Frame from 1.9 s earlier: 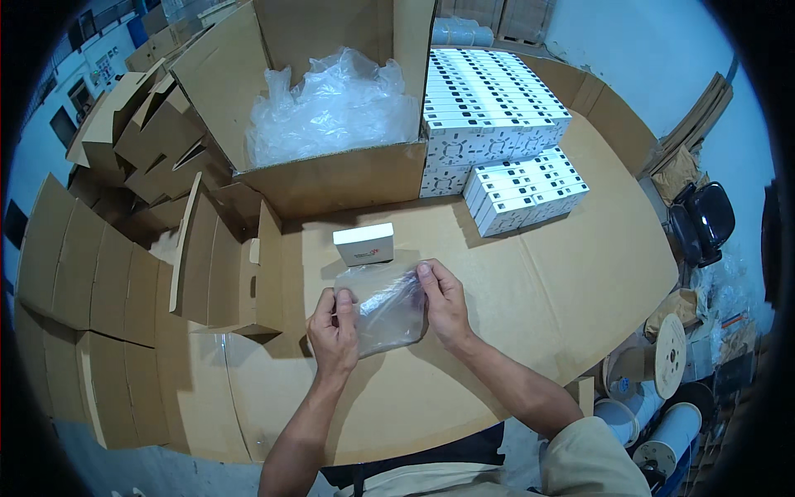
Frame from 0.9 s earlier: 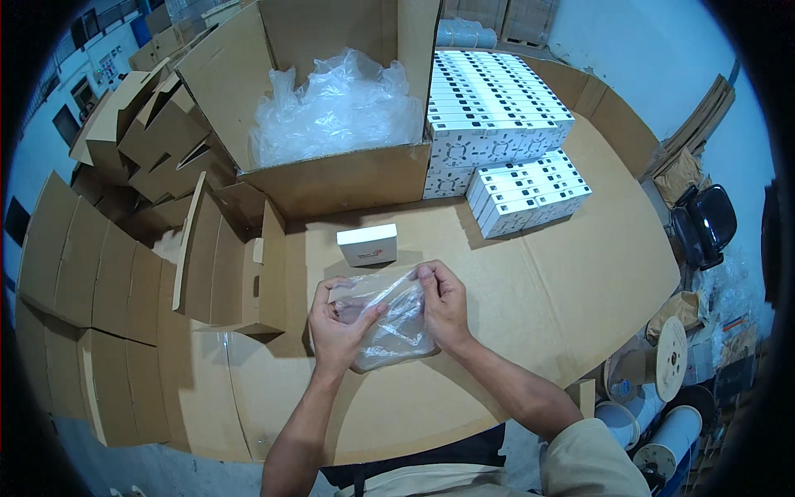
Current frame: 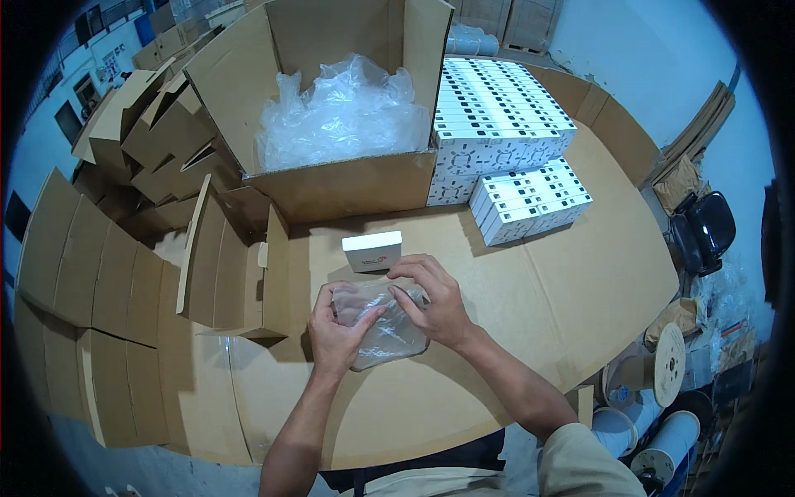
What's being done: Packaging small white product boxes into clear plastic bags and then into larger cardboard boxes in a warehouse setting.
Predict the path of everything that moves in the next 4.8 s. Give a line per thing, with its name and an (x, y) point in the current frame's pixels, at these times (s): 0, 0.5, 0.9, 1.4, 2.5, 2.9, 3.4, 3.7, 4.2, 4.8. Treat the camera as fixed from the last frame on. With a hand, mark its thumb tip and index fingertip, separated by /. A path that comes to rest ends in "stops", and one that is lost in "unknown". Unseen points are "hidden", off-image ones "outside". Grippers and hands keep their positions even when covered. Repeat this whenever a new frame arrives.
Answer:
clear plastic bag: (384, 323) (382, 325) (382, 325) (378, 317) (381, 304) (378, 303) (374, 302) (377, 305) stops
small white product box: (373, 251) (373, 251) (373, 251) (373, 251) (373, 251) (372, 250) (389, 245) (408, 220) (390, 237) (387, 256)
left hand: (382, 310)/(353, 290) (381, 311)/(353, 291) (379, 312)/(351, 289) (389, 329)/(368, 295) (383, 327)/(367, 302) (382, 325)/(364, 298) (379, 325)/(358, 294) (380, 328)/(358, 293) (378, 326)/(354, 293) (376, 323)/(355, 292)
right hand: (395, 290)/(395, 277) (400, 292)/(401, 282) (401, 301)/(401, 294) (383, 295)/(379, 287) (400, 264)/(399, 258) (403, 258)/(394, 231) (409, 252)/(403, 231) (434, 236)/(447, 223) (423, 245)/(432, 238) (420, 256)/(428, 246)

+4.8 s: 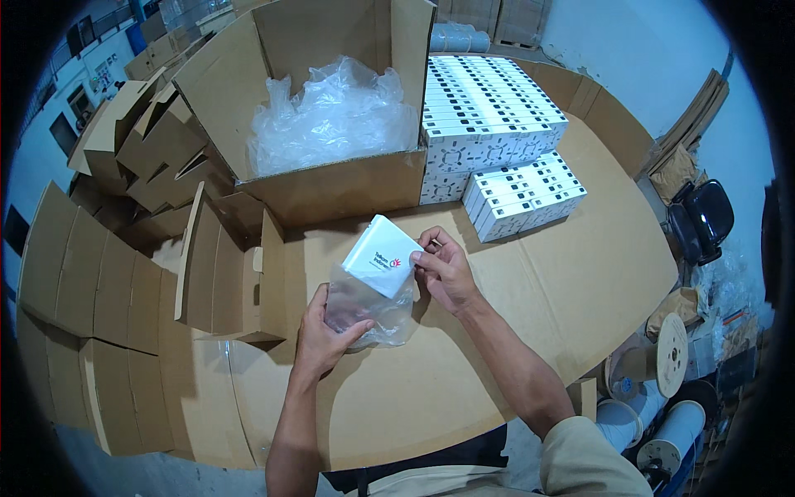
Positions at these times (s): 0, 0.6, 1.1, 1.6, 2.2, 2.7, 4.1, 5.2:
clear plastic bag: (370, 309) (370, 309) (374, 300) (370, 277) (371, 276) (367, 275) (368, 282) (381, 285)
small white product box: (381, 256) (372, 271) (371, 296) (370, 284) (372, 282) (369, 281) (372, 285) (384, 286)
left hand: (373, 323)/(351, 293) (371, 314)/(348, 287) (355, 291)/(353, 285) (352, 269)/(349, 261) (329, 271)/(338, 265) (340, 271)/(339, 261) (349, 273)/(332, 265) (374, 299)/(374, 288)
right hand: (414, 254)/(422, 244) (401, 262)/(407, 252) (394, 267)/(390, 250) (393, 256)/(386, 253) (403, 256)/(386, 253) (388, 269)/(381, 251) (397, 293)/(387, 281) (390, 290)/(384, 270)

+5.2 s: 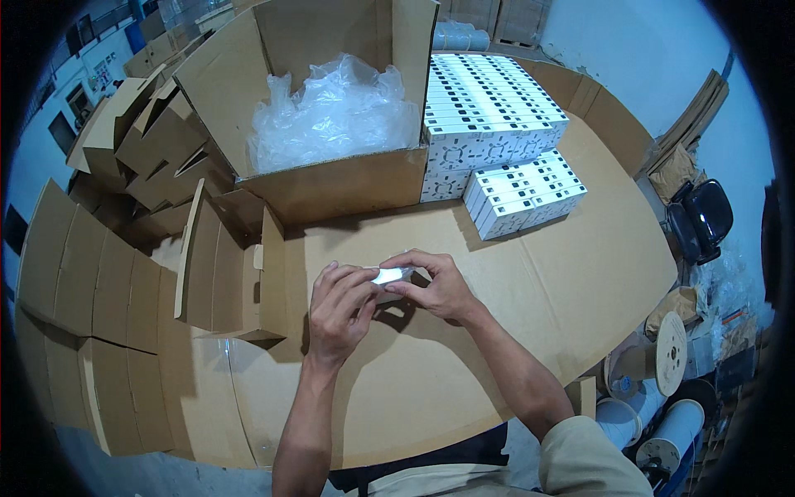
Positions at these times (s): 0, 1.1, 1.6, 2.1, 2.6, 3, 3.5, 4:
clear plastic bag: (383, 282) (357, 264) (243, 196) (239, 203) (238, 207) (244, 214) (255, 219) (249, 216)
small white product box: (385, 283) (362, 263) (246, 198) (240, 205) (239, 209) (246, 218) (255, 221) (247, 219)
left hand: (375, 296)/(375, 285) (343, 299)/(319, 275) (361, 362)/(359, 357) (365, 362)/(363, 359) unknown
right hand: (391, 288)/(385, 268) (393, 262)/(384, 245) (283, 203)/(279, 181) (279, 198)/(266, 189) (270, 198)/(255, 189) (273, 211)/(262, 200) (314, 233)/(277, 206) (420, 258)/(399, 238)

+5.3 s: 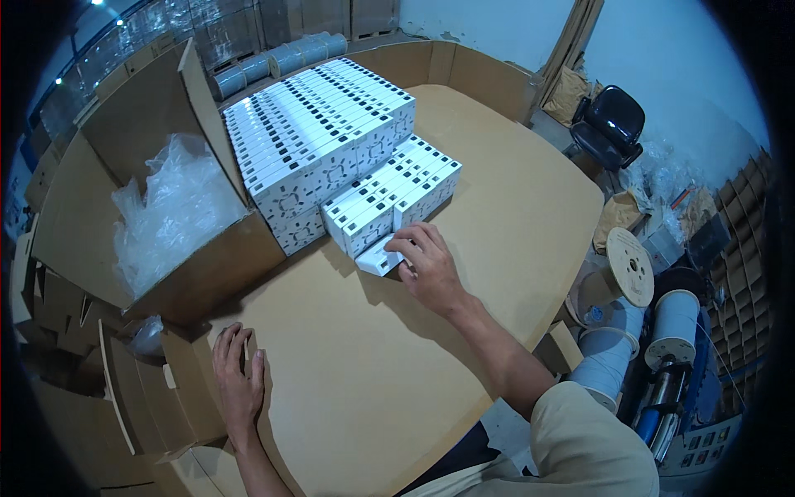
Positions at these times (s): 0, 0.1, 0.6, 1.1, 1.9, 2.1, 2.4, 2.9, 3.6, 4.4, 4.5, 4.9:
small white product box: (381, 256) (380, 262) (301, 303) (254, 336) (257, 319) (258, 320) (254, 321) (248, 326) stops
clear plastic bag: hidden hidden hidden hidden hidden hidden hidden hidden (184, 155) (138, 116) (140, 129) (248, 320)
left hand: (257, 354)/(248, 335) (258, 356)/(251, 338) (268, 351)/(263, 334) (224, 339)/(238, 331) (252, 340)/(237, 322) (252, 340)/(239, 323) (253, 343)/(234, 322) (183, 298)/(177, 286) (178, 175)/(183, 153) (119, 143)/(117, 136) (110, 164)/(113, 160) (228, 362)/(217, 358)
right hand: (405, 263)/(393, 247) (403, 267)/(389, 251) (316, 306)/(295, 290) (270, 341)/(243, 331) (284, 317)/(276, 292) (286, 317)/(278, 294) (286, 320)/(277, 291) (321, 337)/(306, 317) (322, 346)/(306, 323) (324, 344)/(307, 322) (323, 341)/(306, 319) (301, 348)/(288, 319)

